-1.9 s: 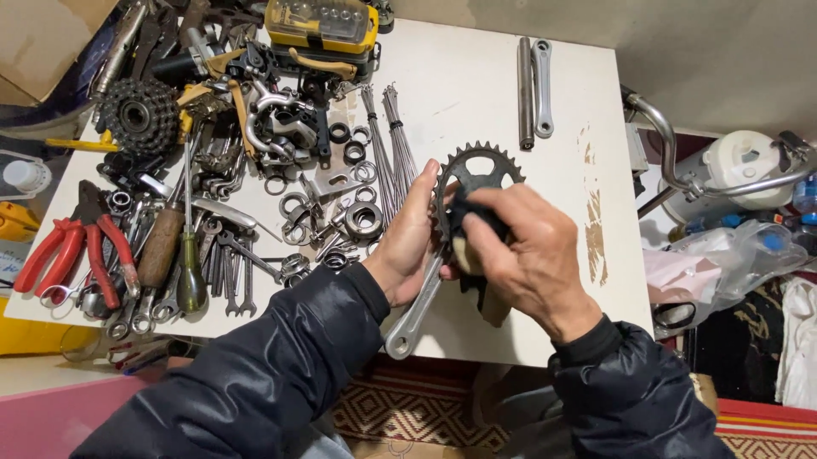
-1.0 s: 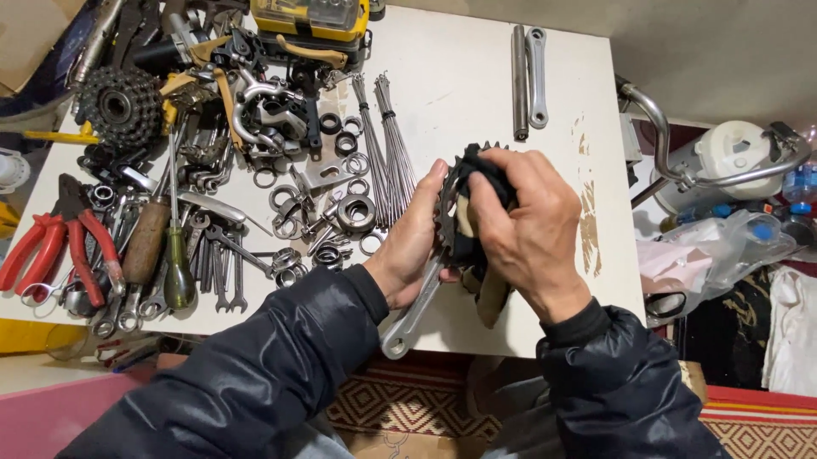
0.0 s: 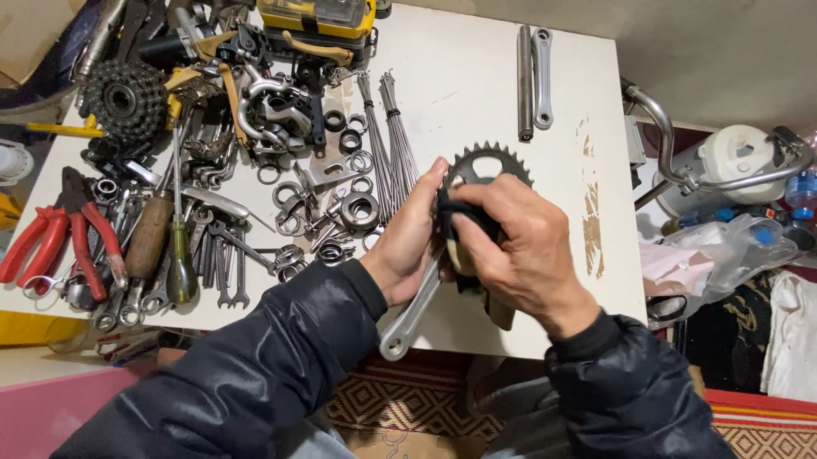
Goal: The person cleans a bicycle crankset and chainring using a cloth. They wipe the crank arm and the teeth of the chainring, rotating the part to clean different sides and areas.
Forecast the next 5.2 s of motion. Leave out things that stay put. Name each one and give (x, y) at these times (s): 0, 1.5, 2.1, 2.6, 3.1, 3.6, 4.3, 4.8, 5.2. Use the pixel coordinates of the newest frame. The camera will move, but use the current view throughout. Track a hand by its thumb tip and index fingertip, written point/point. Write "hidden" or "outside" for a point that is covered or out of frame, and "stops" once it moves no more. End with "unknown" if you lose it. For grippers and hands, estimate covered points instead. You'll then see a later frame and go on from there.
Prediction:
bicycle crankset with dark chainring and silver arm: (457, 223) (472, 240) (472, 238) (471, 239) (472, 231) (479, 238) (471, 243) (470, 241) (464, 204)
black and tan cloth: (470, 244) (494, 218) (504, 211) (500, 213) (501, 219) (505, 223) (480, 209) (489, 209) (527, 218)
left hand: (432, 167)/(484, 200) (488, 230)/(484, 248) (490, 234)/(492, 248) (488, 234)/(486, 247) (476, 229)/(477, 241) (486, 235)/(488, 248) (477, 231)/(487, 239) (484, 229)/(481, 248) (482, 194)/(478, 219)
right hand: (455, 214)/(450, 198) (485, 187)/(478, 170) (500, 173)/(495, 163) (491, 179)/(492, 166) (501, 179)/(497, 161) (504, 177)/(496, 161) (470, 186)/(465, 172) (480, 182)/(477, 169) (539, 167)/(542, 158)

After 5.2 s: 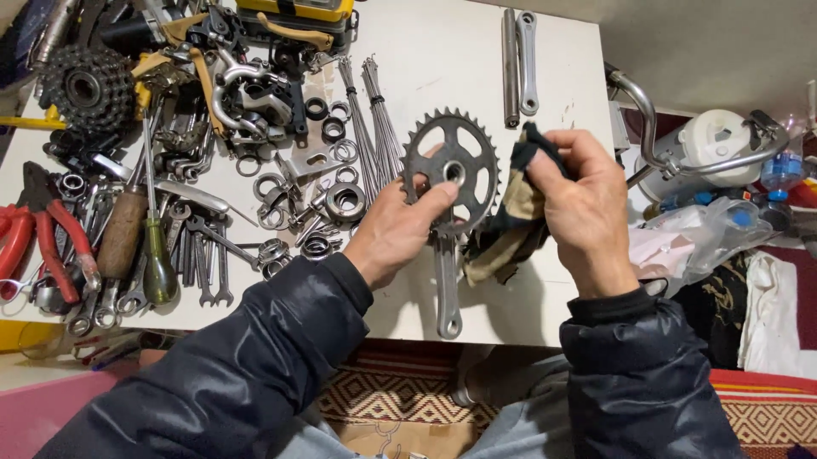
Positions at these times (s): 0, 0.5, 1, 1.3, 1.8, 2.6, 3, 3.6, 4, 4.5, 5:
bicycle crankset with dark chainring and silver arm: (451, 190) (485, 191) (473, 205) (455, 184) (455, 164) (458, 178) (458, 181) (457, 178) (458, 180) (458, 172) (456, 171)
black and tan cloth: (516, 204) (534, 193) (529, 195) (598, 182) (546, 187) (470, 181) (464, 182) (454, 176) (454, 178) (479, 189) (456, 188)
left hand: (470, 179)/(465, 206) (465, 188)/(463, 168) (457, 205)/(449, 203) (438, 191)/(449, 175) (445, 184)/(440, 134) (457, 202)/(466, 160) (463, 205)/(469, 194) (453, 206)/(460, 202) (445, 211)/(457, 181) (451, 197)/(450, 139) (436, 202)/(443, 177)
right hand: (527, 151)/(530, 142) (520, 168)/(555, 139) (514, 175)/(541, 142) (691, 135)/(725, 126) (556, 156)/(564, 115) (472, 129)/(468, 124) (463, 136)/(463, 131) (453, 142)/(450, 132) (451, 151)/(448, 134) (490, 139)/(489, 124) (445, 166)/(445, 148)

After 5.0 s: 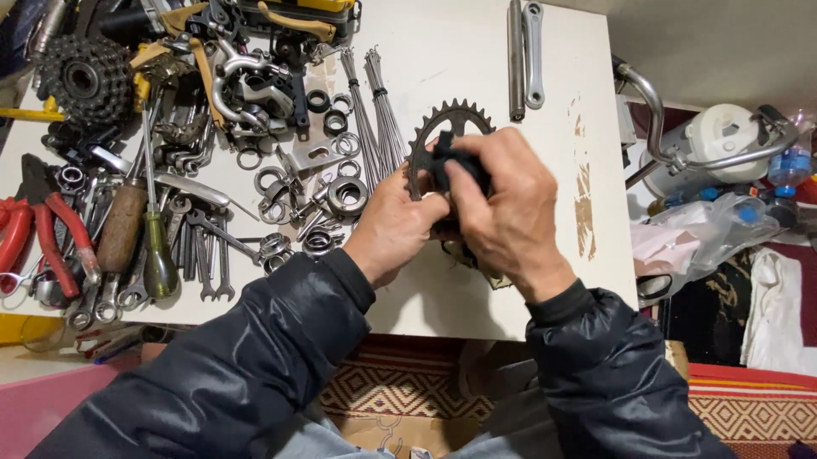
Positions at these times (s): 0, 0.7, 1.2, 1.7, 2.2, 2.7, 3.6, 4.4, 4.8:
bicycle crankset with dark chainring and silver arm: (461, 168) (460, 176) (453, 164) (453, 149) (478, 169) (464, 157) (471, 171) (463, 177) (466, 178)
black and tan cloth: (462, 186) (458, 201) (475, 198) (483, 209) (524, 199) (531, 183) (487, 188) (481, 198) (485, 198)
left hand: (440, 200)/(448, 175) (453, 209)/(462, 176) (452, 195)/(452, 161) (452, 172)/(453, 170) (460, 195)/(445, 177) (450, 184)/(437, 179) (454, 212)/(460, 194) (462, 218)/(460, 198) (464, 219)/(464, 199)
right hand: (452, 164)/(452, 146) (448, 180)/(445, 164) (466, 168)/(464, 150) (489, 180)/(510, 164) (519, 175)/(543, 133) (594, 124)/(580, 114) (472, 185)/(478, 159) (471, 162)/(470, 151) (485, 158)/(483, 149)

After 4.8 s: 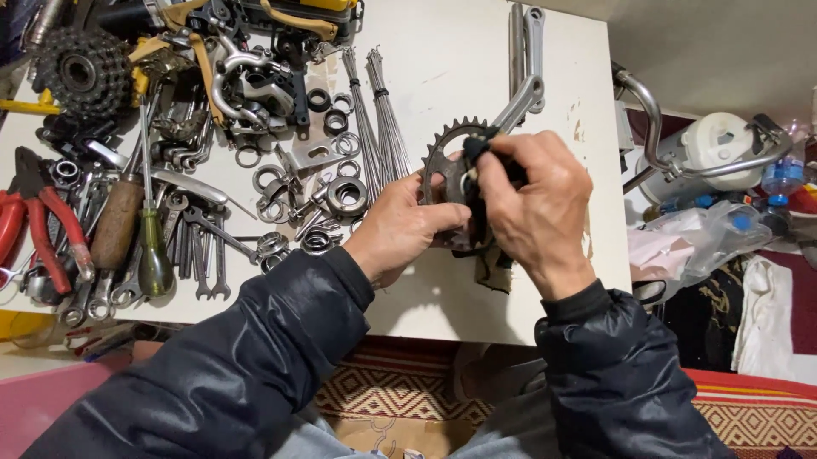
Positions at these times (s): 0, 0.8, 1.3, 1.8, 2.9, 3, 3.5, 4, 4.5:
bicycle crankset with dark chainring and silver arm: (468, 175) (470, 187) (471, 190) (466, 193) (476, 191) stops
black and tan cloth: (488, 195) (474, 194) (461, 208) (460, 211) (503, 210) (501, 211) (492, 206) (482, 206) (476, 206)
left hand: (466, 216)/(466, 196) (473, 222)/(471, 206) (462, 224)/(468, 216) (460, 226)/(468, 214) (465, 227)/(468, 165) (470, 231)/(472, 168) (473, 236)/(476, 197) (468, 237)/(473, 216) (465, 236)/(469, 219)
right hand: (488, 155)/(486, 146) (469, 154)/(465, 143) (442, 186)/(437, 180) (440, 191)/(434, 184) (514, 151)/(513, 145) (510, 154)/(510, 148) (489, 149)/(489, 145) (477, 164)/(473, 156) (475, 165)/(468, 159)

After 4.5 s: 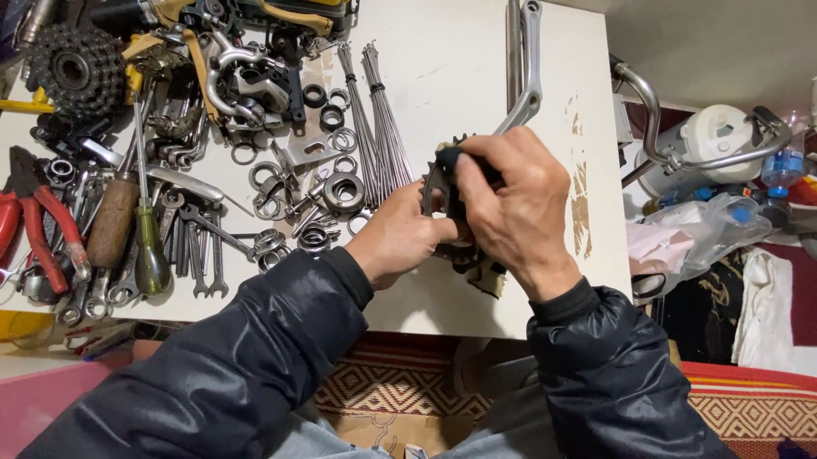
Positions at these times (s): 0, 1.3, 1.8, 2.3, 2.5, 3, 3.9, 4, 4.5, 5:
bicycle crankset with dark chainring and silver arm: (468, 191) (475, 183) (465, 170) (468, 176) (470, 186) (462, 182) (458, 172) (454, 167) (448, 162) (444, 160)
black and tan cloth: (468, 200) (518, 167) (529, 180) (493, 201) (470, 196) (466, 196) (488, 200) (497, 201) (497, 207) (491, 203)
left hand: (458, 231)/(462, 213) (462, 195)/(466, 162) (462, 189)/(459, 141) (463, 196)/(469, 159) (462, 202)/(470, 178) (464, 200)/(466, 182) (452, 189)/(451, 150) (448, 184)/(448, 143) (443, 176)/(441, 134) (440, 173)/(438, 132)
right hand: (467, 157)/(460, 151) (504, 159)/(528, 116) (542, 130)/(560, 113) (503, 138)/(497, 124) (470, 148)/(459, 135) (459, 154)/(452, 142) (489, 133)/(486, 122) (503, 142)/(502, 134) (502, 157)/(504, 149) (493, 149)/(494, 142)

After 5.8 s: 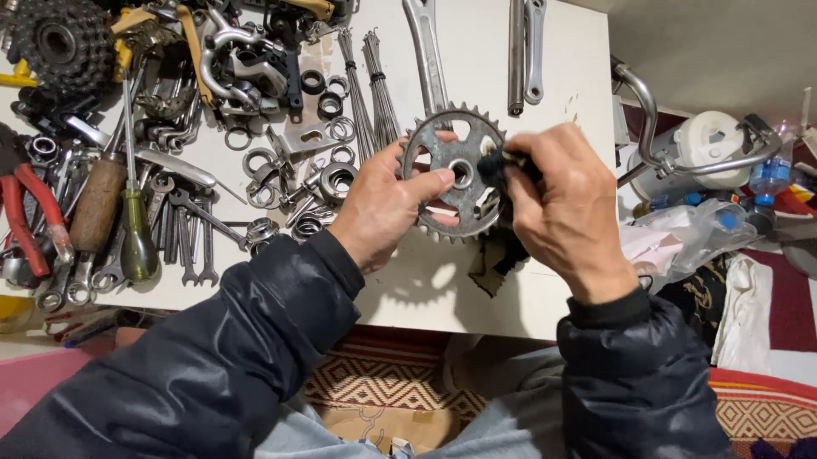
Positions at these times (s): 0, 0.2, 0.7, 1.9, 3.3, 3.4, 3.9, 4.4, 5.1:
bicycle crankset with dark chainring and silver arm: (456, 162) (452, 159) (459, 166) (472, 181) (477, 188) (476, 187) (465, 170) (468, 173) (462, 173)
black and tan cloth: (508, 209) (503, 222) (508, 211) (498, 195) (499, 201) (484, 195) (489, 206) (497, 199) (482, 210)
left hand: (446, 168)/(447, 146) (440, 168)/(441, 140) (449, 174)/(449, 154) (465, 193)/(470, 157) (471, 200)/(480, 178) (472, 209)/(480, 191) (461, 180)/(464, 145) (462, 187)/(466, 149) (456, 187)/(458, 153)
right hand: (513, 168)/(506, 149) (506, 195)/(508, 178) (518, 168)/(516, 153) (507, 128)/(504, 118) (511, 139)/(511, 127) (488, 144)/(484, 136) (496, 164)/(494, 148) (505, 140)/(507, 134) (483, 167)/(484, 161)

